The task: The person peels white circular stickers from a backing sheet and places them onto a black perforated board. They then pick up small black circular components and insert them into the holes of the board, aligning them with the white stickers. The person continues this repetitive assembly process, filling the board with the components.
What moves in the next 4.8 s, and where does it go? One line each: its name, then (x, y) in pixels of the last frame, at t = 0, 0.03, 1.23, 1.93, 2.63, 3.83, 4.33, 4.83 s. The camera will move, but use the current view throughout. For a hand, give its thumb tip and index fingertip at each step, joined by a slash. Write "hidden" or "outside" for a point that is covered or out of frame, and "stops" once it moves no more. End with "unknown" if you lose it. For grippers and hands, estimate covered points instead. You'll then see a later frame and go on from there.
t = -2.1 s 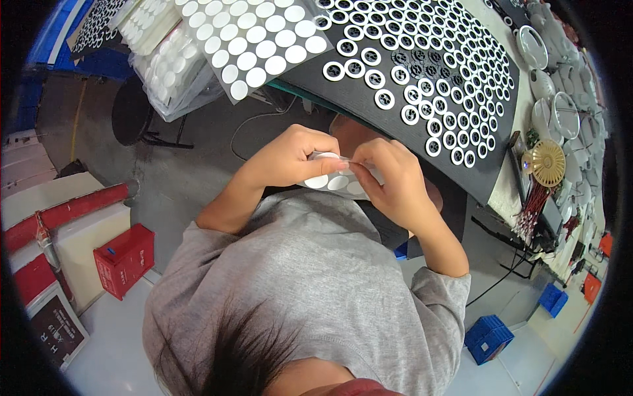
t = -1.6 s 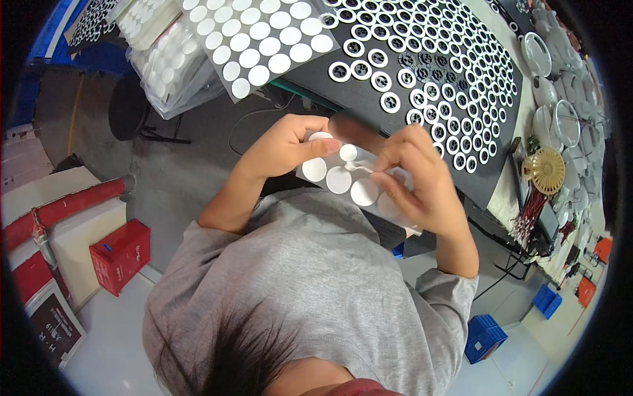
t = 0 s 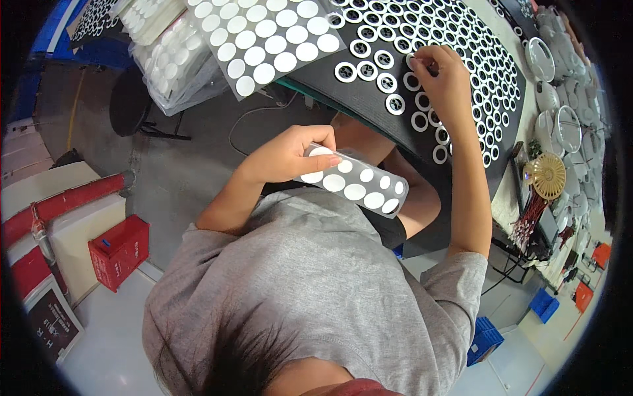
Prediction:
partly used sticker backing sheet: (353, 182) (353, 182) (353, 191) (347, 181) (365, 185) (365, 190) (358, 170) (365, 172)
white ring sticker: (320, 152) (320, 152) hidden (356, 157) (385, 159) (425, 75) (422, 80) (422, 80)
left hand: (337, 165)/(325, 161) (337, 165)/(325, 161) (355, 154)/(347, 167) (344, 145)/(340, 163) (335, 131)/(335, 156) (336, 136)/(336, 160) (327, 126)/(329, 150) (339, 147)/(351, 110)
right hand: (415, 62)/(419, 57) (414, 63)/(419, 57) (355, 171)/(358, 149) (367, 169)/(364, 153) (400, 158)/(408, 150) (426, 80)/(433, 74) (373, 199)/(379, 151) (386, 173)/(392, 163)

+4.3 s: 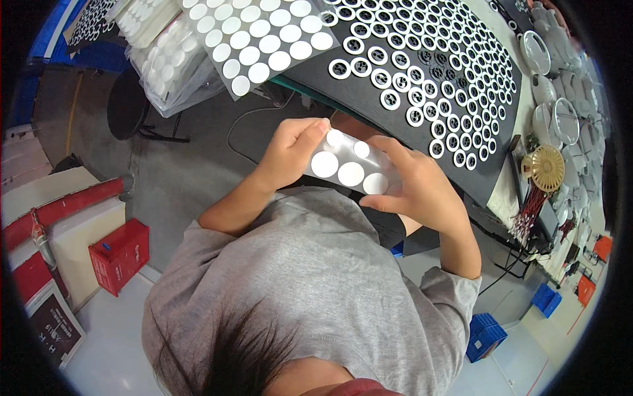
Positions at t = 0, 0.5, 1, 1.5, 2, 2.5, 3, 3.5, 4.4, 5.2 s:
partly used sticker backing sheet: (354, 166) (361, 168) (344, 193) (338, 196) (333, 194) (328, 197) (329, 181) (325, 189) (322, 190) (333, 187)
white ring sticker: hidden (389, 164) (398, 182) (387, 180) (386, 176) (377, 179) (423, 136) (440, 73) (434, 75) (434, 75)
left hand: (322, 123)/(325, 147) (334, 143)/(345, 106) (363, 187)/(353, 175) (366, 186)/(366, 178) (364, 178)/(359, 178) (362, 178)/(357, 180) (354, 153)/(350, 159) (349, 159)/(345, 164) (346, 160)/(341, 162) (347, 168)/(341, 163)
right hand: (370, 195)/(375, 147) (383, 169)/(388, 158) (387, 188)/(391, 165) (378, 189)/(377, 169) (378, 184)/(383, 173) (377, 185)/(387, 179) (427, 133)/(434, 132) (447, 70)/(447, 72) (434, 87)/(442, 80) (377, 169)/(370, 153)

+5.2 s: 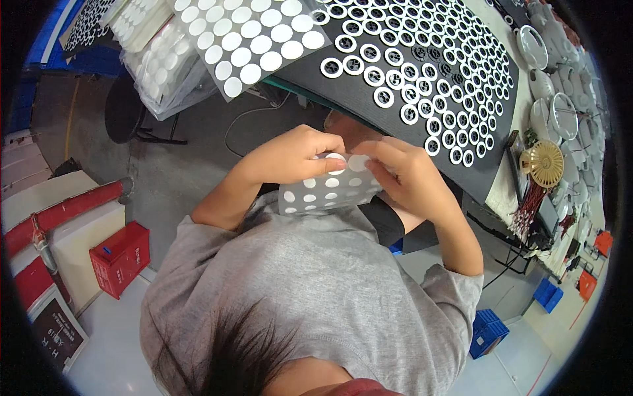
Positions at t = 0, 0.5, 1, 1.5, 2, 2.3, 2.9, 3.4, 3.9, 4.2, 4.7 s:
partly used sticker backing sheet: (328, 186) (322, 186) (317, 193) (327, 176) (326, 183) (327, 186) (328, 189) (329, 191) (337, 182) (343, 174) (344, 183)
white ring sticker: (358, 162) (351, 157) (350, 170) (385, 112) (422, 51) (424, 52) (413, 58) stops
white ring sticker: hidden hidden hidden hidden hidden hidden hidden (329, 173) (346, 168) (355, 169) (359, 171)
left hand: (342, 167)/(337, 162) (340, 163)/(332, 169) (341, 174)/(330, 177) (335, 156)/(327, 163) (336, 165)/(329, 170) (338, 169)/(330, 175) (337, 173)/(331, 177) (335, 188)/(334, 179) (343, 179)/(345, 167) (343, 175)/(335, 166) (347, 185)/(337, 180)
right hand: (372, 168)/(365, 152) (370, 167)/(364, 154) (362, 174)/(365, 168) (402, 122)/(405, 115) (432, 50)/(435, 51) (432, 51)/(436, 52) (423, 60)/(431, 52) (370, 156)/(376, 121) (357, 180)/(352, 151) (374, 175)/(367, 154) (368, 181)/(372, 172)

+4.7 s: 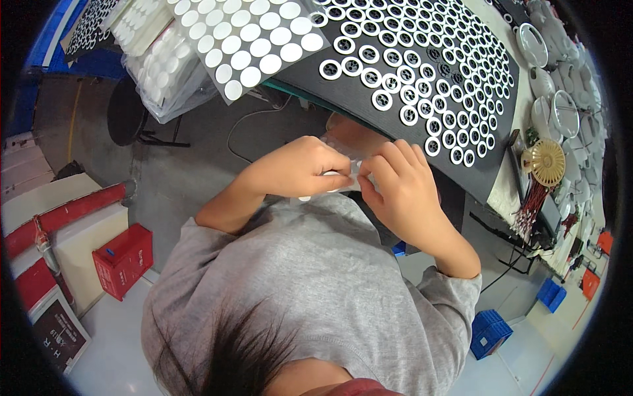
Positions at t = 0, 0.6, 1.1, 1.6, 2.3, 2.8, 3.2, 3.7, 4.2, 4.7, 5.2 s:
partly used sticker backing sheet: (344, 184) (328, 191) (348, 188) (347, 187) (344, 162) (345, 181) (336, 177) (349, 166) (347, 164) (350, 153) (352, 158)
white ring sticker: (358, 172) (369, 200) (450, 71) (447, 69) stops
white ring sticker: hidden hidden (323, 184) (323, 183) (356, 159) (357, 157) (356, 151) (375, 162) (437, 54) stops
white ring sticker: hidden hidden hidden hidden hidden (331, 156) (334, 149) (329, 142) (329, 145) (330, 147) (332, 151)
left hand: (347, 186)/(338, 181) (330, 182)/(320, 185) (327, 201)/(328, 190) (329, 198)/(330, 186) (341, 170)/(334, 161) (341, 164)/(339, 164) (346, 156)/(336, 166) (337, 141)/(333, 155) (341, 144)/(332, 142) (341, 149)/(331, 146) (343, 154)/(332, 152)
right hand: (368, 183)/(372, 173) (385, 200)/(391, 189) (459, 69)/(460, 71) (453, 66)/(456, 67) (359, 169)/(361, 147) (359, 165)/(364, 147) (372, 159)/(369, 149) (389, 163)/(397, 151) (448, 52)/(448, 53) (443, 53)/(444, 54) (441, 51)/(444, 53)

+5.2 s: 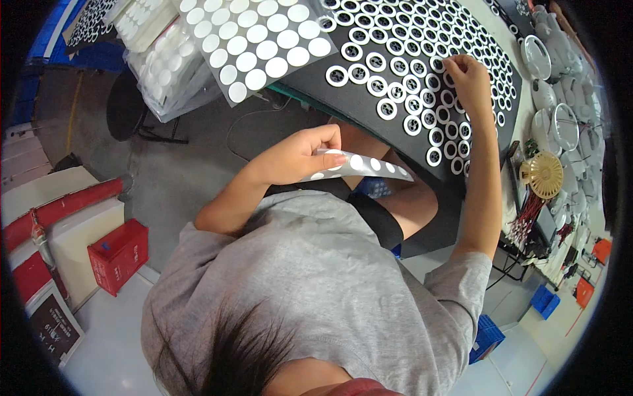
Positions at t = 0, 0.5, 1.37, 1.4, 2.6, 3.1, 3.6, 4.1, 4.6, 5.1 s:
partly used sticker backing sheet: (354, 165) (360, 167) (326, 185) (326, 184) (341, 153) (345, 158) (345, 159) (344, 161) (344, 161) (342, 179)
white ring sticker: (437, 64) (418, 71) hidden hidden hidden hidden hidden hidden hidden hidden
white ring sticker: (334, 157) hidden hidden hidden (424, 130) (463, 86) (458, 90) (458, 89) (456, 90) hidden
left hand: (345, 161)/(334, 158) (344, 161)/(332, 162) (353, 167)/(341, 172) (351, 168)/(341, 170) (317, 123)/(311, 135) (325, 130)/(317, 143) (328, 131)/(318, 144) (329, 133)/(320, 146) (330, 135)/(320, 148) (337, 153)/(328, 160)
right hand: (446, 61)/(448, 62) (432, 77)/(439, 74) (357, 166)/(361, 159) (357, 165)/(360, 158) (437, 138)/(435, 133) (471, 86)/(470, 92) (464, 88)/(465, 91) (466, 86)/(466, 89) (461, 87)/(466, 89) (361, 206)/(370, 157)

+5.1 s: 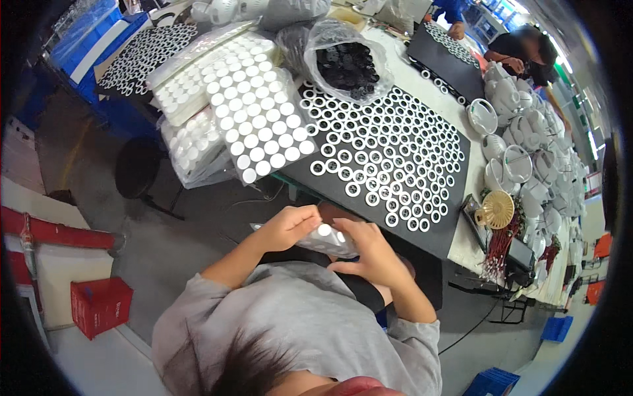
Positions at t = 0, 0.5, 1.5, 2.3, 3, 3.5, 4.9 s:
partly used sticker backing sheet: (322, 240) (357, 260) (396, 323) hidden hidden hidden hidden
full sheet of white round stickers: (255, 114) (255, 114) (255, 114) (255, 114) (250, 103) (227, 105) (238, 107)
left hand: (319, 219)/(312, 227) (333, 271)/(344, 239) (335, 258)/(338, 248) (272, 162)/(267, 166) (224, 135)/(237, 125) (187, 131)/(195, 126) (370, 194)/(371, 153)
right hand: (338, 259)/(342, 222) (370, 269)/(370, 256) (405, 320)/(402, 321) (386, 309)/(383, 311) (404, 284)/(402, 281) (380, 272)/(379, 270) (408, 202)/(437, 186)

